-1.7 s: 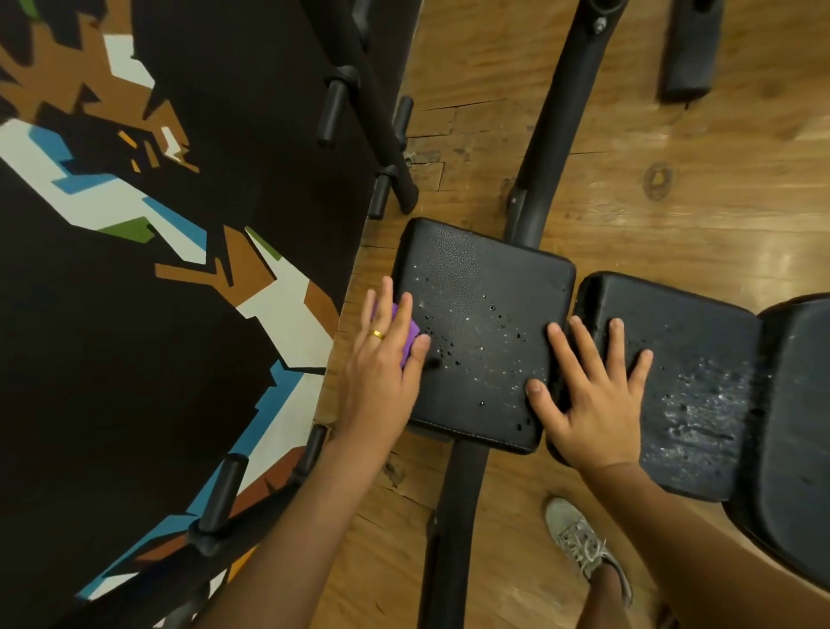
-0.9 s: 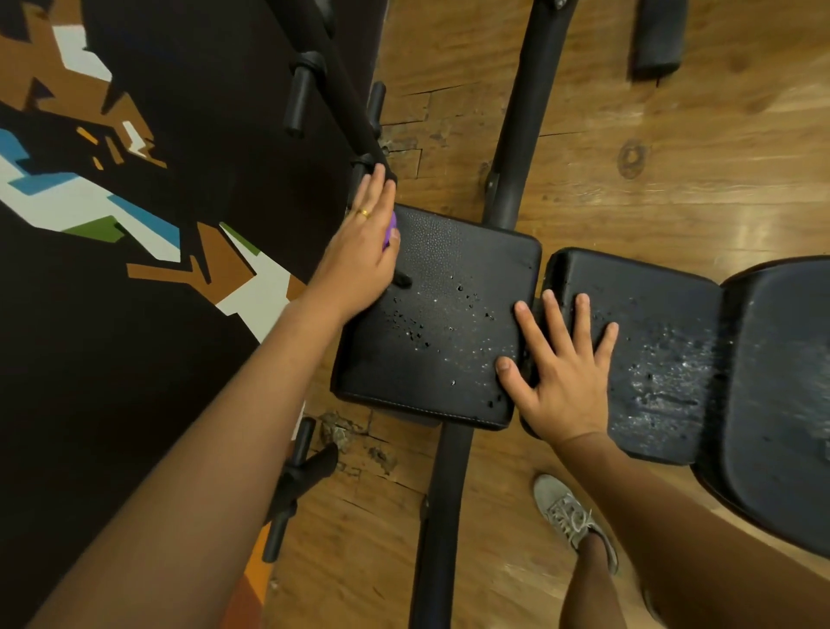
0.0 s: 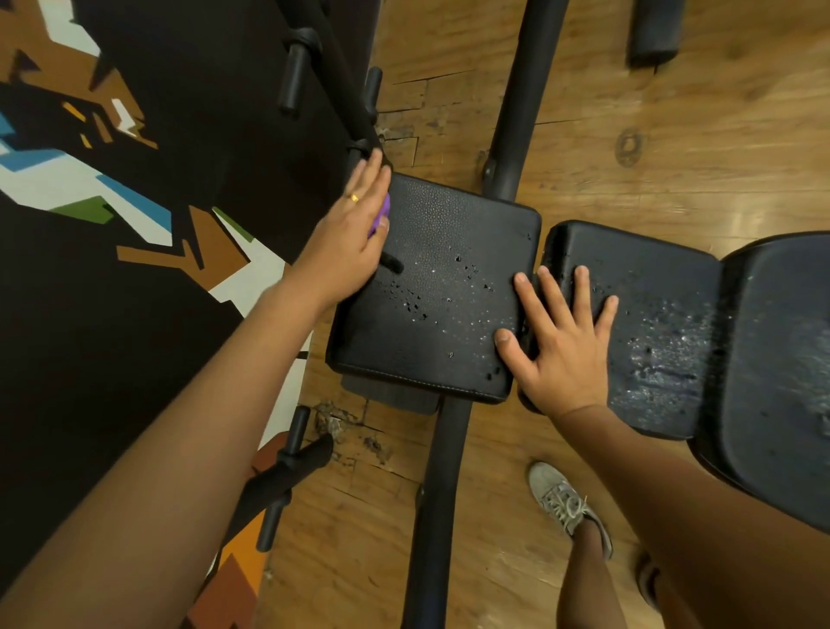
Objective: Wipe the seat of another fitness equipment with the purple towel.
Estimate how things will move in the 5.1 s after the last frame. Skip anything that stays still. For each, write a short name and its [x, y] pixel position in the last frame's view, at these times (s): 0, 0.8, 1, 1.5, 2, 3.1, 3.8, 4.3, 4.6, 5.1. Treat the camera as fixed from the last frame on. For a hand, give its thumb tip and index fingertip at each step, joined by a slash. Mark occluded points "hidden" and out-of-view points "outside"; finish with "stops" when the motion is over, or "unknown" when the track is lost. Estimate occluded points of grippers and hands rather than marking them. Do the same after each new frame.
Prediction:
purple towel: [383, 211] [394, 377] [359, 390] [426, 390] [374, 329] [376, 262] [389, 218] [453, 327] [502, 372] [456, 358]
left hand: [384, 216]/[385, 160] [423, 413]/[448, 341] [410, 416]/[427, 340] [469, 411]/[485, 346] [362, 348]/[350, 283] [368, 267]/[370, 202] [379, 226]/[384, 165] [486, 359]/[490, 291] [485, 382]/[491, 300] [377, 305]/[364, 257]
right hand: [504, 327]/[524, 275] [505, 327]/[525, 275] [504, 327]/[525, 275] [505, 325]/[526, 274] [506, 325]/[526, 274] [504, 326]/[525, 274] [506, 327]/[527, 276] [543, 331]/[547, 286] [544, 372]/[530, 329] [460, 375]/[477, 323]

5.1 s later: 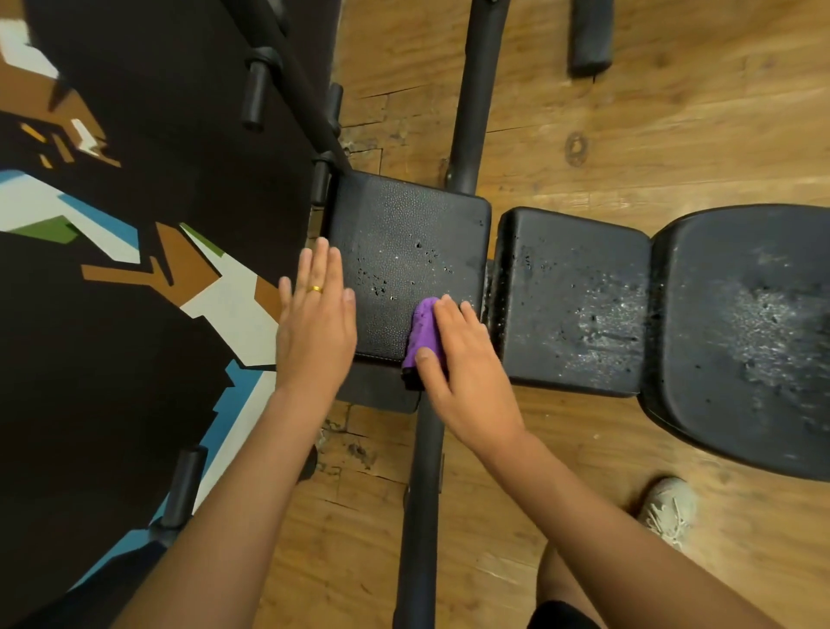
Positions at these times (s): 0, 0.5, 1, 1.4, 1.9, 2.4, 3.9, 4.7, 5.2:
purple towel: [423, 333] [442, 309] [464, 285] [457, 252] [464, 242] [466, 235] [424, 206] [386, 195] [347, 181]
left hand: [347, 291]/[332, 248] [355, 282]/[330, 237] [357, 279]/[327, 230] [357, 279]/[328, 232] [356, 279]/[328, 232] [357, 280]/[327, 232] [376, 263]/[323, 248] [373, 264]/[322, 249] [375, 268]/[329, 251]
right hand: [427, 347]/[440, 301] [449, 335]/[463, 289] [471, 310]/[488, 265] [454, 255]/[477, 226] [464, 254]/[485, 220] [469, 249]/[481, 209] [440, 206]/[407, 182] [399, 195]/[366, 171] [352, 183]/[330, 155]

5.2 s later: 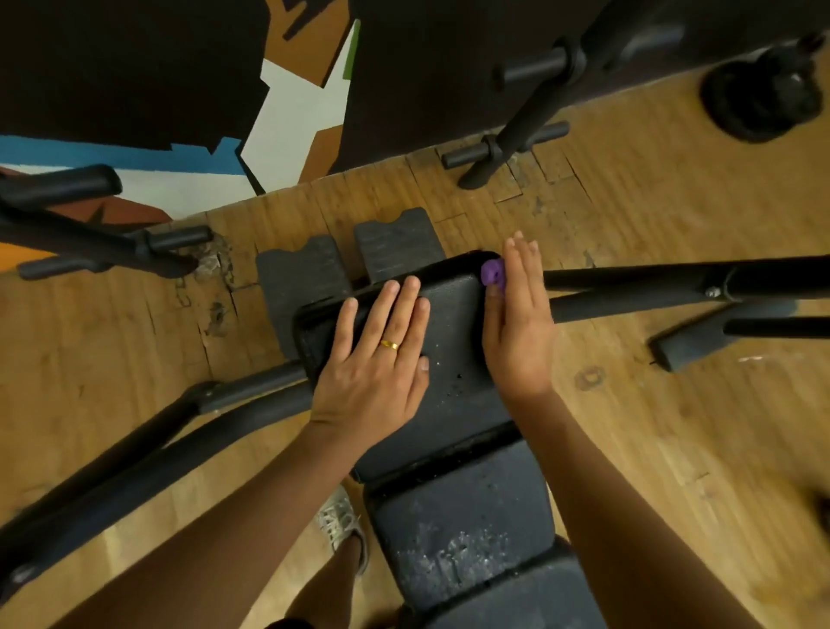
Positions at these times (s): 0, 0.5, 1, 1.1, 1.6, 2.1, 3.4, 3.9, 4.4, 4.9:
purple towel: [493, 272] [511, 297] [524, 321] [535, 307] [478, 302] [408, 328] [469, 268] [426, 286] [363, 285] [322, 280]
left hand: [419, 349]/[413, 293] [494, 278]/[502, 240] [506, 306]/[536, 256] [533, 305]/[534, 254] [442, 297]/[510, 257] [397, 339]/[420, 299] [460, 262]/[488, 235] [414, 280]/[447, 247] [360, 280]/[392, 246] [310, 278]/[328, 242]
right hand: [494, 280]/[512, 241] [492, 345]/[541, 265] [530, 350]/[540, 324] [524, 341]/[535, 321] [517, 349]/[541, 327] [486, 322]/[523, 296] [458, 315]/[507, 294] [458, 315]/[507, 295] [457, 315]/[508, 295] [458, 322]/[504, 292]

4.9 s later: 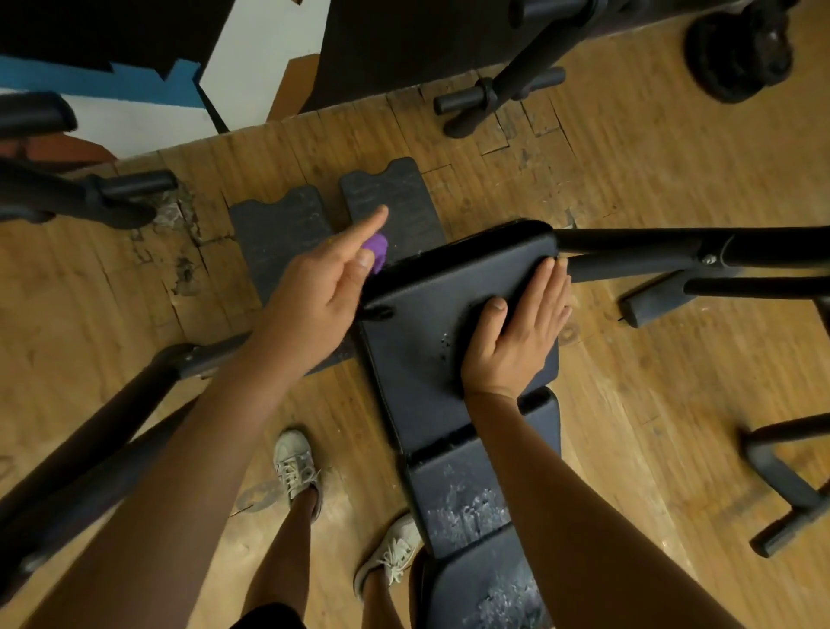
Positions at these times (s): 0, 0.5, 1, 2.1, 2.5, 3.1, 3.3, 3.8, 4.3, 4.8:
purple towel: [375, 250] [378, 404] [348, 307] [394, 442] [353, 293] [381, 429] [368, 402] [433, 313] [527, 278] [435, 322]
left hand: [364, 249]/[380, 207] [387, 414]/[345, 375] [340, 324]/[310, 280] [396, 450]/[367, 410] [342, 312]/[315, 262] [389, 437]/[352, 398] [370, 415]/[342, 365] [424, 330]/[471, 280] [513, 275]/[566, 249] [420, 325]/[480, 296]
right hand: [507, 297]/[551, 265] [385, 352]/[390, 285] [396, 349]/[400, 286] [399, 348]/[404, 285] [398, 348]/[406, 285] [398, 350]/[404, 285] [393, 348]/[398, 287] [514, 375]/[554, 367] stops

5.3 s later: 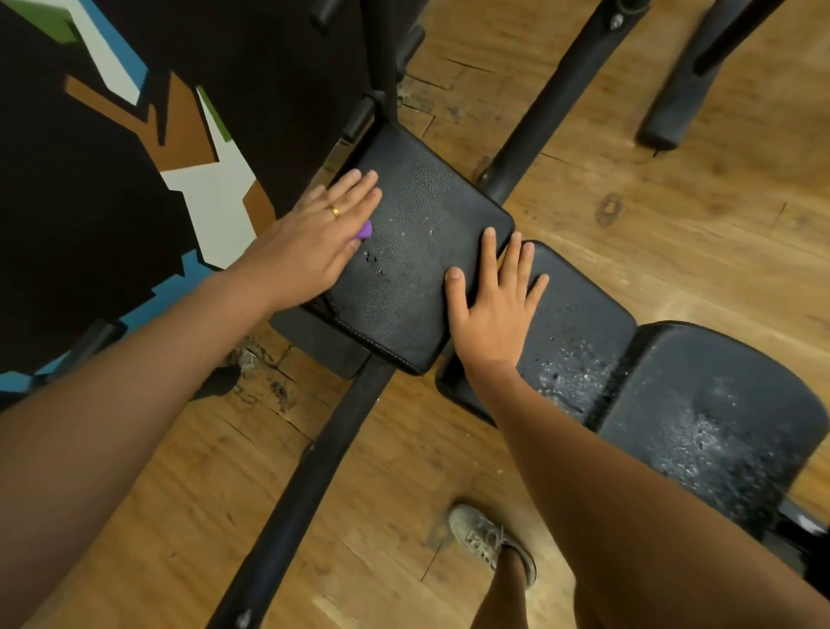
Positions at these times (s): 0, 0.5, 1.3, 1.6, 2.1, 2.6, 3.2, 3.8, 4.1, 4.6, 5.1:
purple towel: [364, 230] [366, 233] [328, 272] [352, 260] [385, 289] hidden hidden [431, 276] hidden hidden hidden
left hand: [353, 239]/[373, 187] [351, 239]/[378, 192] [302, 281]/[340, 223] [345, 310]/[391, 254] [387, 341]/[419, 278] [447, 323]/[477, 287] [445, 307]/[475, 266] [447, 317]/[469, 271] [496, 240]/[499, 194] [457, 181]/[442, 121] [446, 175]/[435, 109]
right hand: [458, 269]/[492, 233] [459, 269]/[493, 233] [460, 269]/[494, 232] [459, 270]/[493, 233] [460, 269]/[494, 231] [508, 300]/[521, 256] [510, 303]/[527, 259] stops

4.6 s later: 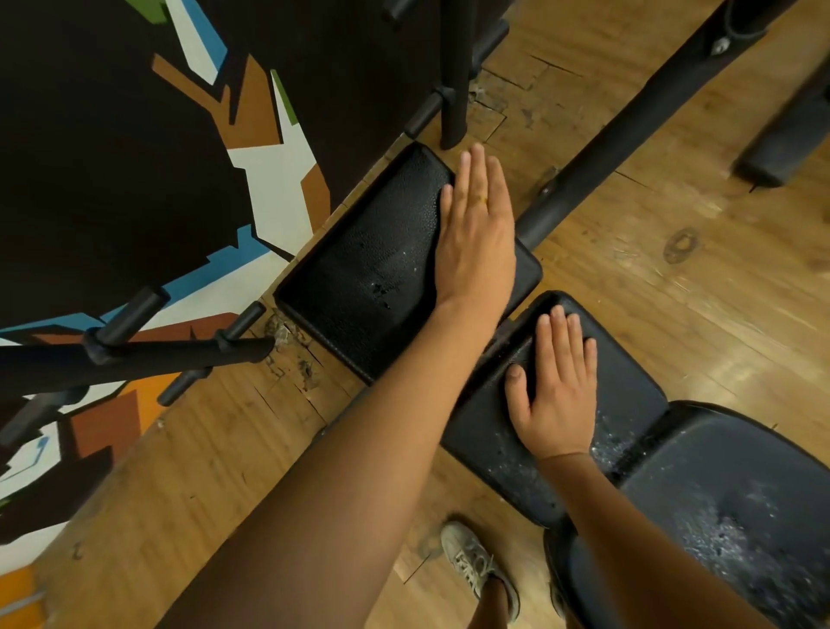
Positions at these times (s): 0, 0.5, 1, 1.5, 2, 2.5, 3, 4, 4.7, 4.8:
purple towel: hidden hidden [404, 339] [394, 326] [383, 313] [430, 225] hidden hidden hidden hidden
left hand: [483, 222]/[476, 156] [473, 213]/[471, 142] [385, 366]/[396, 294] [359, 361]/[398, 308] [359, 328]/[388, 270] [415, 224]/[448, 181] [420, 214]/[448, 170] [347, 327]/[367, 262] [397, 367]/[436, 314] [405, 362]/[447, 316]

